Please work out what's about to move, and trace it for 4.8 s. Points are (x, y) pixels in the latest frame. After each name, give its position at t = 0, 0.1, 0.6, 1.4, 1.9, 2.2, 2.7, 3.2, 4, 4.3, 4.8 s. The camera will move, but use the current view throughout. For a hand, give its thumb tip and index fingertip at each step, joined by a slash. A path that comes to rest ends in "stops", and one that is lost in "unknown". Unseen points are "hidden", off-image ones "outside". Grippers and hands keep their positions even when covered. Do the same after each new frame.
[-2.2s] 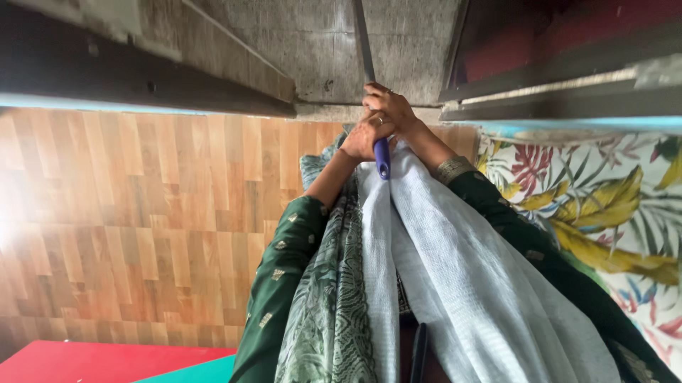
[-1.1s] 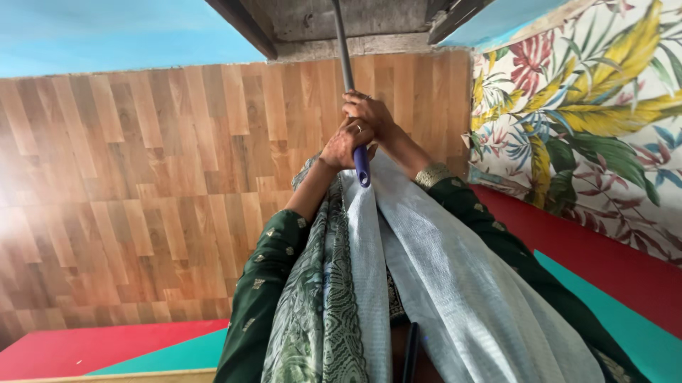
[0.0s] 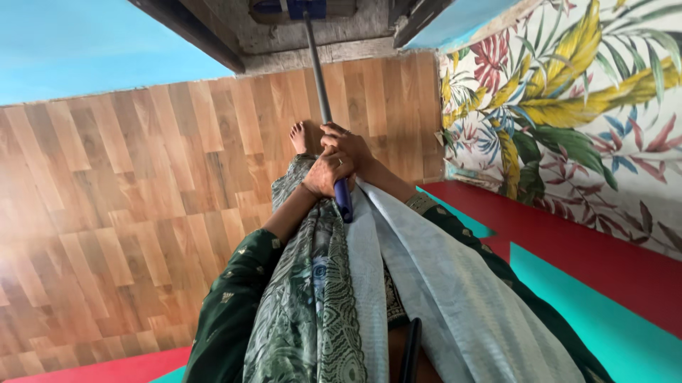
flat mop with grey pole and purple grip: (321, 90) (318, 88) (311, 61) (328, 105) (322, 72) (318, 55) (325, 78) (337, 103) (324, 53) (306, 30) outside
left hand: (353, 176)/(350, 171) (349, 175)/(347, 169) (346, 151)/(345, 144) (367, 194)/(364, 189) (365, 160)/(361, 155) (355, 140)/(351, 135) (366, 164)/(361, 158) (374, 190)/(371, 185) (375, 150)/(374, 140) (356, 132)/(355, 123) (344, 6)/outside
right hand: (327, 149)/(326, 146) (326, 145)/(325, 142) (324, 120)/(322, 117) (340, 163)/(337, 160) (337, 140)/(331, 123) (329, 113)/(325, 109) (336, 137)/(336, 134) (345, 161)/(345, 159) (363, 139)/(340, 117) (333, 107)/(327, 97) outside

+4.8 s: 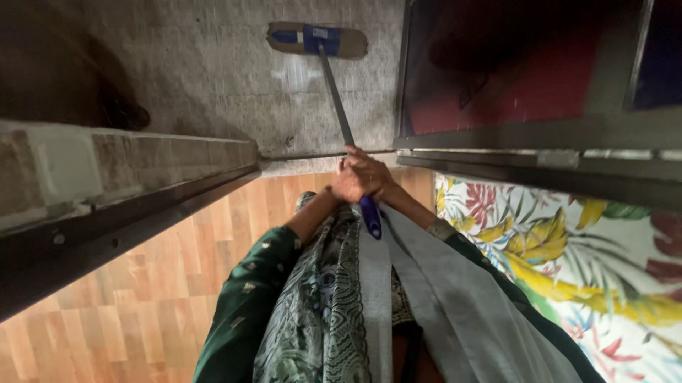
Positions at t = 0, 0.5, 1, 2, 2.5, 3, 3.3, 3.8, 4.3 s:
flat mop with grey pole and purple grip: (341, 115) (326, 100) (319, 173) (295, 145) (312, 143) (346, 208) (337, 194) (328, 125) (336, 181)
left hand: (383, 191)/(379, 184) (360, 174)/(354, 169) (352, 242)/(347, 233) (313, 201)/(306, 202) (345, 219)/(329, 216) (378, 295)/(368, 287) (361, 280)/(352, 274) (351, 212)/(340, 201) (361, 258)/(359, 248)
right hand: (370, 160)/(353, 155) (336, 151)/(335, 147) (324, 217)/(325, 211) (294, 196)/(288, 178) (308, 184)/(312, 176) (341, 255)/(348, 247) (330, 241)/(334, 235) (320, 176)/(326, 166) (330, 215)/(335, 210)

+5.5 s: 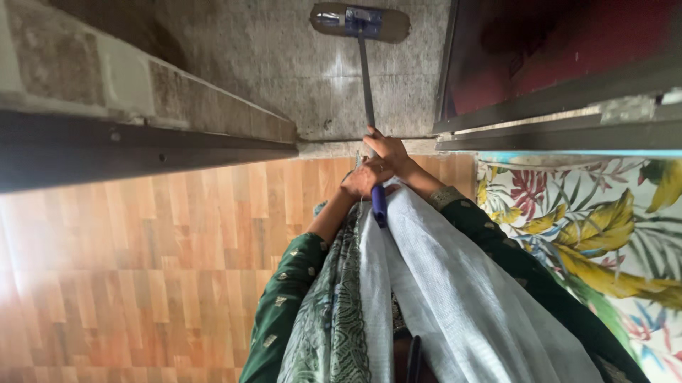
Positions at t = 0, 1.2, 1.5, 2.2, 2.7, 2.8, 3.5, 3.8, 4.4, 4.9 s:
flat mop with grey pole and purple grip: (368, 99) (357, 98) (355, 72) (348, 142) (338, 76) (341, 75) (370, 131) (378, 165) (365, 104) (363, 106)
left hand: (394, 189)/(391, 175) (399, 181)/(398, 172) (387, 149)/(386, 143) (380, 217)/(375, 216) (364, 145)/(362, 142) (367, 122)/(361, 118) (411, 210)/(409, 193) (421, 231)/(410, 226) (406, 190)/(404, 175) (381, 162)/(377, 158)
right hand: (366, 157)/(366, 141) (369, 154)/(371, 144) (368, 122)/(365, 115) (358, 184)/(357, 182) (340, 125)/(346, 111) (340, 95)/(348, 95) (382, 147)/(380, 154) (394, 214)/(387, 190) (375, 140)/(376, 148) (365, 130)/(368, 138)

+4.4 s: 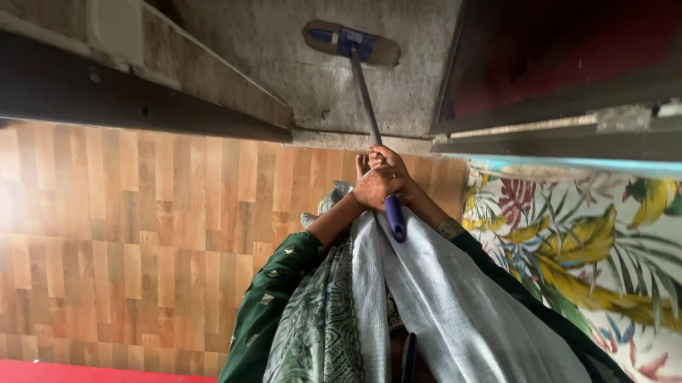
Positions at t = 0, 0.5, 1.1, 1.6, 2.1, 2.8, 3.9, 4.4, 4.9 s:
flat mop with grey pole and purple grip: (369, 114) (366, 116) (375, 148) (374, 117) (376, 102) (384, 153) (380, 111) (379, 153) (373, 97)
left hand: (402, 203)/(402, 188) (378, 173)/(374, 169) (394, 211)/(392, 213) (390, 175)/(389, 184) (386, 162)/(384, 169) (394, 209)/(396, 217) (390, 166)/(387, 168) (391, 208)/(390, 214) (383, 156)/(377, 158)
right hand: (374, 150)/(374, 158) (365, 140)/(367, 148) (372, 168)/(374, 175) (369, 141)/(367, 151) (368, 124)/(365, 135) (378, 175)/(378, 185) (373, 138)/(371, 149) (377, 181)/(377, 188) (370, 131)/(369, 141)

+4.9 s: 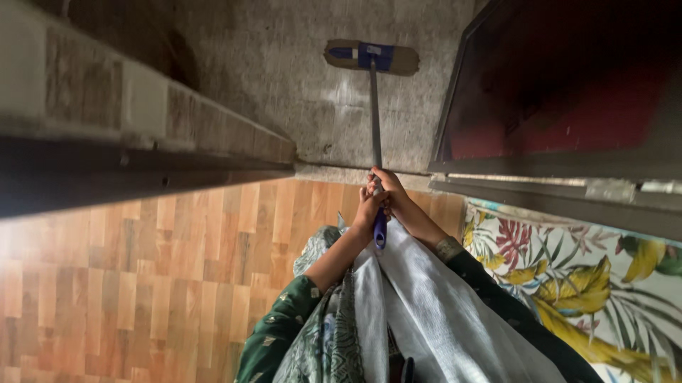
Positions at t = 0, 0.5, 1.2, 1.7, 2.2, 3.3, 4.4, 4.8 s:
flat mop with grey pole and purple grip: (376, 134) (376, 134) (368, 197) (368, 140) (373, 167) (364, 135) (349, 194) (358, 127)
left hand: (385, 194)/(379, 196) (381, 196)/(380, 203) (372, 260)/(372, 264) (378, 198)/(378, 205) (380, 225)/(382, 227) (374, 189)/(373, 194) (347, 254)/(350, 261) (368, 176)/(367, 180)
right hand: (373, 167)/(372, 176) (368, 166)/(366, 174) (360, 227)/(359, 234) (363, 175)/(361, 184) (366, 198)/(365, 206) (358, 164)/(357, 171) (343, 223)/(341, 231) (355, 150)/(356, 150)

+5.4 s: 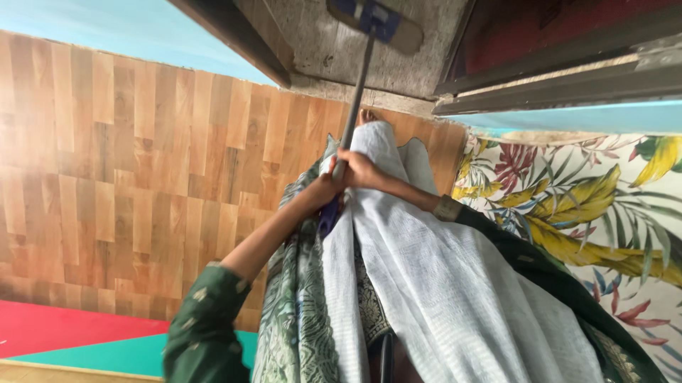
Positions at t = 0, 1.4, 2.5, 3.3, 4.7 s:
flat mop with grey pole and purple grip: (354, 112) (371, 73) (398, 33) (379, 102) (374, 97)
left hand: (344, 175)/(343, 179) (365, 139)/(360, 142) (402, 87)/(399, 90) (388, 170)/(385, 174) (378, 165)/(377, 166)
right hand: (340, 150)/(337, 155) (356, 106)/(354, 108) (392, 63)/(405, 52) (371, 141)/(364, 131) (362, 145)/(359, 126)

